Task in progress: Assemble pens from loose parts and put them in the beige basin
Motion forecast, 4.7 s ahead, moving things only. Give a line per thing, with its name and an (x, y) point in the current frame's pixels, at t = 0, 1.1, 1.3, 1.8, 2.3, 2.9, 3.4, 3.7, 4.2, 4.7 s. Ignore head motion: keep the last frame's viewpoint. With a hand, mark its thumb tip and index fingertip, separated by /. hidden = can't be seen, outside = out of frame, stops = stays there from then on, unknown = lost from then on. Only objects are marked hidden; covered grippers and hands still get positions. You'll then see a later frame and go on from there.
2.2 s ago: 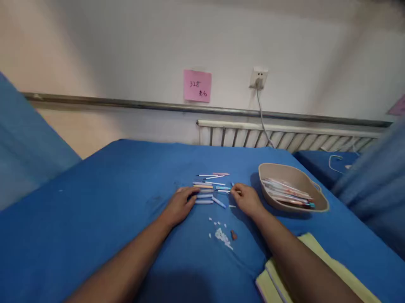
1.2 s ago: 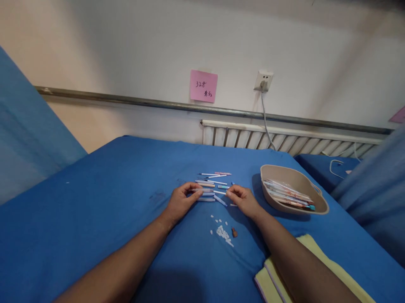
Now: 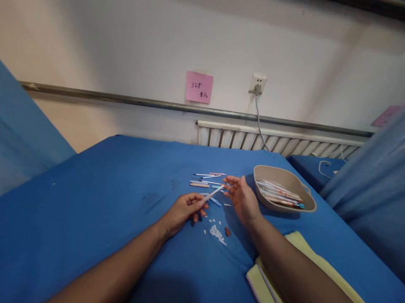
pale pink pen barrel: (209, 197) (201, 184) (200, 185) (200, 183) (202, 187) (208, 194) (209, 203) (209, 203) (208, 199) (206, 201)
white pen refill: (219, 189) (207, 175) (207, 174) (206, 175) (209, 178) (218, 190) hidden hidden hidden hidden
pink pen top section: (215, 173) (215, 173) (215, 173) (217, 174) (218, 178) (227, 191) (218, 204) stops
left hand: (207, 202)/(207, 202) (198, 192)/(199, 194) (197, 193)/(200, 193) (197, 193)/(200, 195) (198, 195)/(198, 195) (203, 199)/(202, 198) (206, 204)/(206, 203) (206, 205)/(207, 204) (202, 195)/(205, 200) (206, 206)/(204, 199)
right hand: (244, 177)/(229, 178) (235, 186)/(233, 185) (232, 188)/(230, 186) (216, 174)/(216, 172) (221, 179)/(220, 181) (231, 190)/(231, 192) (223, 202)/(223, 203) (222, 203)/(221, 204) stops

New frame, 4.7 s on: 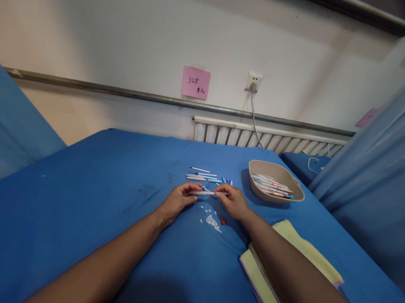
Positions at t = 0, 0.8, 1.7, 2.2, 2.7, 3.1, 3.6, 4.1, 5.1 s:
pale pink pen barrel: (201, 193) (205, 192) (257, 173) (262, 176) hidden hidden hidden hidden hidden
pink pen top section: (211, 194) (211, 193) (267, 177) hidden hidden hidden hidden hidden hidden
teal pen top section: (214, 180) (214, 180) (214, 180) (214, 180) (214, 180) (213, 184) (213, 185) (217, 178) (222, 177)
left hand: (202, 197)/(200, 191) (200, 191)/(201, 185) (197, 187)/(199, 184) (191, 183)/(191, 181) (180, 177)/(178, 176) (184, 179)/(183, 178) (185, 179)/(183, 178) (191, 186)/(192, 185) (195, 194)/(195, 194)
right hand: (216, 194)/(214, 194) (216, 194)/(214, 194) (269, 179)/(266, 179) (268, 172)/(264, 171) (219, 180)/(217, 178) (216, 187)/(213, 183) (216, 188)/(213, 186) (222, 176)/(218, 179) (226, 175)/(224, 179)

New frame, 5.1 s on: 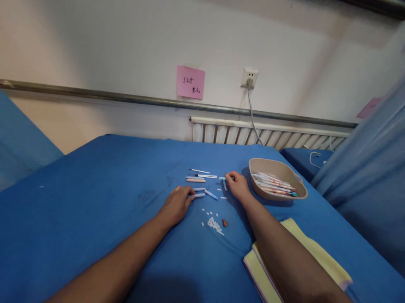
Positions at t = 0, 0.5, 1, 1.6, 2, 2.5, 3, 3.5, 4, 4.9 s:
light blue pen barrel: (198, 195) (194, 185) (186, 181) (194, 192) (194, 189) (203, 198) (209, 199) (197, 185) stops
white pen refill: (206, 176) (206, 176) (199, 178) (219, 190) (217, 189) (215, 196) (217, 195) (201, 177) stops
teal pen top section: (222, 178) hidden hidden hidden (218, 186) stops
left hand: (195, 197)/(196, 197) (192, 189)/(192, 188) (185, 182)/(187, 184) (196, 192)/(195, 188) (197, 191)/(195, 188) (204, 199)/(202, 195) (207, 206)/(208, 204) (198, 192)/(198, 190) stops
right hand: (226, 175)/(225, 179) (215, 178)/(212, 176) (209, 179)/(207, 180) (227, 188)/(228, 191) (225, 187)/(224, 191) (217, 195)/(214, 194) (230, 184)/(219, 182) (220, 194)/(217, 191) (213, 202)/(211, 198) (221, 191)/(219, 191)

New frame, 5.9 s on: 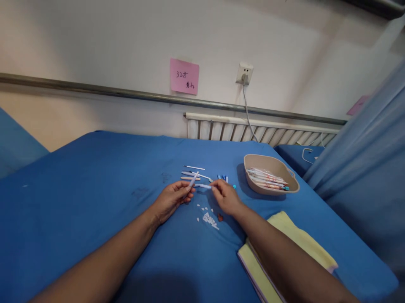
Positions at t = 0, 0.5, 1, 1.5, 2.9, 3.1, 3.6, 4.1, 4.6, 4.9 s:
light blue pen barrel: (192, 182) (199, 188) (201, 194) (196, 196) (204, 199) (197, 187) (196, 187) (201, 193) (205, 198) (205, 200)
white pen refill: (197, 173) (207, 183) hidden hidden hidden hidden hidden hidden hidden hidden
light blue pen top section: (204, 186) (214, 183) (210, 189) (209, 194) (211, 197) (203, 182) (202, 182) (209, 188) (215, 195) (215, 197)
left hand: (193, 189)/(193, 187) (198, 193)/(198, 191) (198, 197)/(199, 196) (198, 199)/(200, 199) (202, 202)/(204, 202) (198, 191)/(197, 196) (196, 191)/(195, 191) (201, 198)/(198, 196) (203, 204)/(201, 203) (203, 205)/(202, 203)
right hand: (213, 188)/(210, 187) (220, 181)/(217, 185) (217, 186)/(213, 187) (210, 196)/(205, 196) (207, 201)/(203, 193) (218, 195)/(218, 193) (217, 225)/(213, 228) (223, 194)/(218, 193) (222, 193)/(221, 193) (222, 195)/(220, 196)

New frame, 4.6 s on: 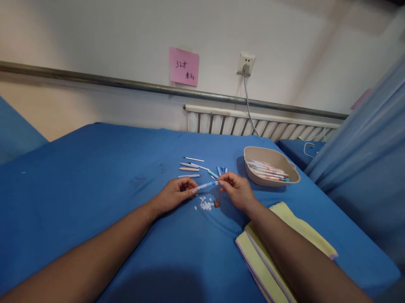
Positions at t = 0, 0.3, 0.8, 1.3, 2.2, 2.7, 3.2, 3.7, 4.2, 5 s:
light blue pen barrel: (202, 187) (202, 188) (202, 187) (199, 179) (201, 187) (202, 188) (208, 186) (242, 151) (268, 162) (265, 170)
light blue pen top section: (211, 183) (212, 185) (211, 183) (206, 175) (211, 183) (212, 184) (216, 181) (251, 147) (279, 162) (276, 172)
brown pen topper: (216, 204) (216, 204) (216, 204) (216, 203) (219, 179) (218, 181) (225, 178) (261, 143) (287, 163) (284, 176)
left hand: (200, 192)/(197, 191) (199, 193)/(199, 192) (198, 191)/(198, 191) (197, 186)/(195, 184) (198, 192)/(198, 191) (199, 192)/(200, 193) (205, 194)/(206, 195) (242, 157)/(238, 155) (265, 162)/(265, 163) (267, 161)/(265, 159)
right hand: (219, 182)/(218, 183) (219, 183)/(217, 185) (216, 185)/(218, 182) (218, 205)/(216, 203) (221, 181)/(218, 179) (219, 182)/(217, 181) (210, 187)/(223, 161) (222, 200)/(219, 187) (214, 205)/(207, 197) (228, 190)/(221, 182)

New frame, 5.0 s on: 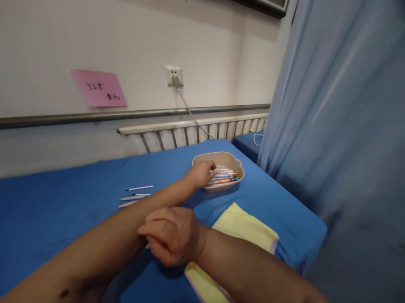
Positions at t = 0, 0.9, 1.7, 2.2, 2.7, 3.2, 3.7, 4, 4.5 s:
light blue pen barrel: (116, 229) (116, 229) (112, 241) (109, 237) (115, 233) (117, 245) (116, 240) (109, 234) (114, 233)
white pen refill: (142, 204) (142, 204) (133, 204) (141, 220) (149, 215) (144, 219) (139, 223) (130, 214) (134, 213)
left hand: (215, 173)/(215, 170) (114, 231)/(120, 225) (123, 235)/(129, 232) (122, 231)/(133, 225) (124, 231)/(134, 225) (132, 242)/(142, 232) (131, 240)/(141, 233) (126, 233)/(135, 227) (130, 233)/(137, 227)
right hand: (146, 241)/(135, 235) (173, 205)/(171, 203) (150, 202)/(149, 200) (158, 213)/(161, 217) (163, 205)/(165, 209) (146, 225)/(143, 217) (164, 198)/(165, 195) (174, 196)/(172, 195) (168, 209)/(165, 208)

